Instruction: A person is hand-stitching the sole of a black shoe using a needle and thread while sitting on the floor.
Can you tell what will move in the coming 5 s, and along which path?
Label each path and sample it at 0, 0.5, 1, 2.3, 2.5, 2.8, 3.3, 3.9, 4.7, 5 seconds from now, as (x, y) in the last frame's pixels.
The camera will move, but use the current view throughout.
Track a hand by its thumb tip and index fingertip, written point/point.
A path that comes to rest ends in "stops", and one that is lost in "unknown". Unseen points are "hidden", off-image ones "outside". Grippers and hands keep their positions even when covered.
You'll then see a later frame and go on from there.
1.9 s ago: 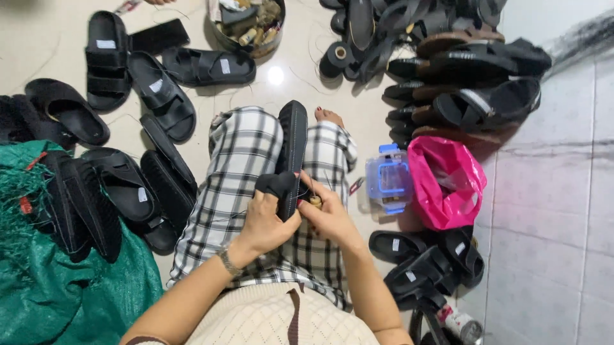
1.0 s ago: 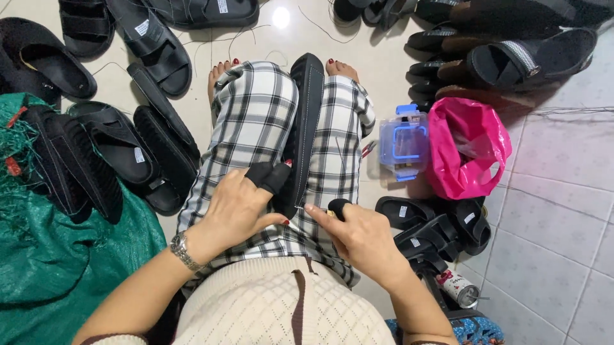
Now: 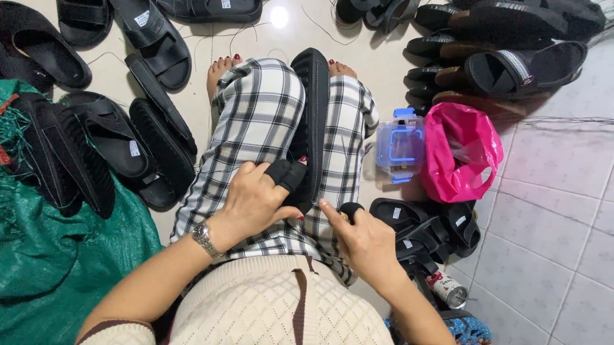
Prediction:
wooden-handled stitching awl: (342, 216) (340, 216) (336, 212) (335, 210) (344, 213) (344, 213) (344, 213) (329, 205) (350, 225) (343, 223)
thin stitching thread: hidden hidden hidden hidden hidden hidden hidden (294, 197) (299, 216) (322, 221)
left hand: (299, 214)/(299, 170) (306, 214)/(283, 191) (307, 206)/(282, 195) (291, 264)/(273, 158) (289, 269)/(259, 162) (274, 243)/(274, 179) (260, 244)/(253, 256) (275, 209)/(280, 218) (302, 241)/(270, 216) (310, 221)/(286, 201)
right hand: (341, 227)/(322, 201) (339, 224)/(316, 201) (338, 219)/(317, 201) (311, 234)/(316, 200) (284, 232)/(277, 213) (286, 239)/(283, 230) (300, 251)/(289, 238) (318, 208)/(315, 199) (358, 244)/(336, 215) (349, 242)/(326, 211)

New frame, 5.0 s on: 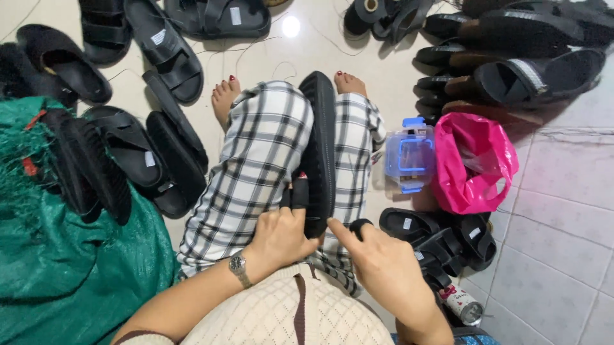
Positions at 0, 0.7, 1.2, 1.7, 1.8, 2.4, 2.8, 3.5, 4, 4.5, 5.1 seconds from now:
wooden-handled stitching awl: (350, 231) (355, 236) (594, 310) (364, 231) hidden hidden hidden (350, 221) (352, 219) (344, 224) (334, 218)
thin stitching thread: (331, 230) (383, 243) (419, 252) (296, 210) (294, 210) (296, 213) (302, 216) stops
left hand: (319, 229)/(296, 209) (310, 228)/(290, 197) (280, 236)/(272, 228) (239, 180)/(236, 164) (218, 179)/(217, 161) (169, 162)/(163, 150) (148, 150)/(145, 138) (299, 237)/(306, 178) (308, 234)/(306, 178) (312, 233)/(315, 176) (282, 248)/(287, 241)
right hand: (356, 251)/(334, 219) (336, 237)/(335, 218) outside (357, 233)/(358, 225) (409, 240)/(405, 221) (488, 234)/(490, 224) (472, 240)/(480, 215) (348, 233)/(326, 210) (353, 230)/(327, 211) (345, 236)/(322, 214) (340, 221)/(334, 212)

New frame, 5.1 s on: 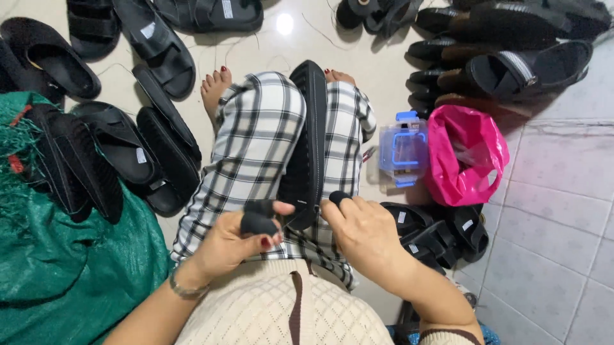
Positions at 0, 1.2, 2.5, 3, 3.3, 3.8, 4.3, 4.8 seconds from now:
wooden-handled stitching awl: (326, 210) (341, 222) (336, 233) (340, 222) (336, 222) (337, 218) (337, 214) (327, 211)
thin stitching thread: (296, 213) (309, 210) (302, 226) (306, 214) (302, 216) (314, 204) hidden hidden
left hand: (274, 242)/(279, 234) (302, 233)/(290, 183) (269, 233)/(233, 238) (285, 234)/(263, 247) (279, 241)/(257, 256) (190, 206)/(191, 236) (311, 234)/(280, 197) (292, 223)/(276, 214)
right hand: (332, 213)/(326, 203) (321, 222)/(320, 216) (321, 235)/(316, 228) (320, 213)/(319, 208) (317, 214)/(316, 210) (358, 200)/(359, 176) (330, 221)/(312, 205) (330, 217)/(308, 205)

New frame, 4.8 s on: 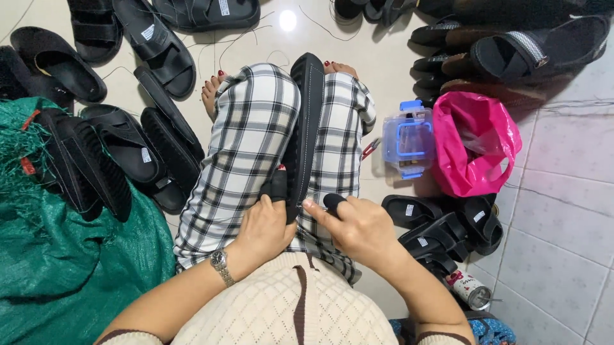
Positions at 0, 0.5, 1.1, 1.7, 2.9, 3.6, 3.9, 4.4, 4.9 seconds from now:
wooden-handled stitching awl: (326, 210) (327, 211) (320, 218) (343, 218) (342, 213) (340, 204) (339, 203) (333, 204) (320, 203)
left hand: (295, 221)/(278, 212) (294, 221)/(278, 212) (288, 220)/(276, 209) (264, 259)/(270, 255) (318, 236)/(289, 188) (292, 228)/(293, 161) (294, 224)/(294, 159) (302, 219)/(299, 166) (284, 208)/(269, 203)
right hand: (330, 216)/(307, 204) (330, 219)/(305, 205) (331, 221)/(300, 207) (324, 219)/(324, 216) (343, 219)/(320, 205) (335, 211)/(312, 194) (335, 210)/(309, 195) (335, 215)/(312, 198) (322, 206)/(317, 197)

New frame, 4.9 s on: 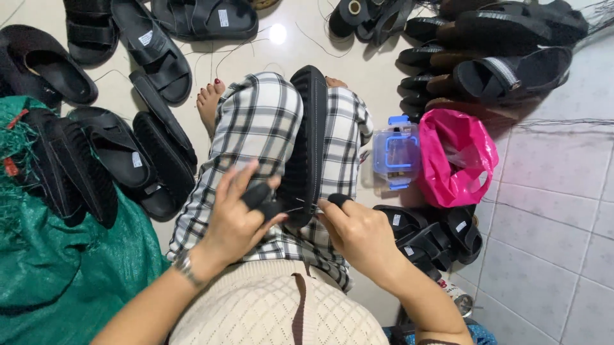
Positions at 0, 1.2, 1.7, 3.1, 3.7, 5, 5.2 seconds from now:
wooden-handled stitching awl: (322, 208) (314, 212) (370, 238) (390, 211) (359, 210) (337, 215) (334, 219)
thin stitching thread: (296, 209) (289, 206) (322, 218) (309, 214) (306, 232) hidden hidden
left hand: (286, 213)/(271, 208) (282, 211)/(279, 204) (291, 229)/(277, 198) (252, 201)/(242, 193) (285, 239)/(255, 253) (290, 238)/(297, 172) (296, 238)/(300, 174)
right hand: (324, 212)/(319, 202) (313, 216)/(303, 204) (367, 253)/(356, 225) (378, 211)/(376, 191) (335, 202)/(331, 211) (335, 224)/(310, 211) (335, 229)/(307, 213)

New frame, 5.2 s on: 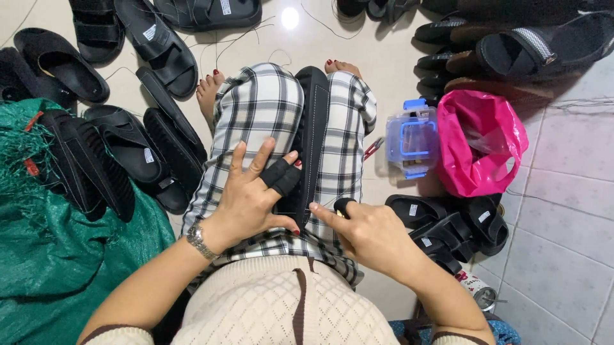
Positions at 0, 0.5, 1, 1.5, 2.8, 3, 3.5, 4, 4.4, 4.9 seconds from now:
wooden-handled stitching awl: (339, 213) (320, 208) (320, 214) (334, 222) (482, 205) (389, 207) (360, 201) (399, 185) (342, 209) (340, 207)
thin stitching thread: hidden hidden (295, 214) (301, 212) (301, 205) (300, 205) (309, 215) (302, 206) hidden hidden
left hand: (299, 233)/(302, 166) (301, 225)/(304, 165) (282, 233)/(293, 220) (302, 228)/(281, 229) (187, 186)/(175, 199) (243, 202)/(244, 185) (288, 222)/(265, 223) (133, 187)/(104, 199) (287, 232)/(294, 165) (299, 229)/(297, 164)
right hand: (340, 223)/(310, 207) (320, 214)/(308, 206) (322, 221)/(323, 217) (344, 244)/(317, 209) (479, 173)/(483, 169) (384, 209)/(373, 183) (341, 209)/(341, 209) (398, 188)/(387, 168) (336, 221)/(316, 201) (337, 218)/(310, 199)

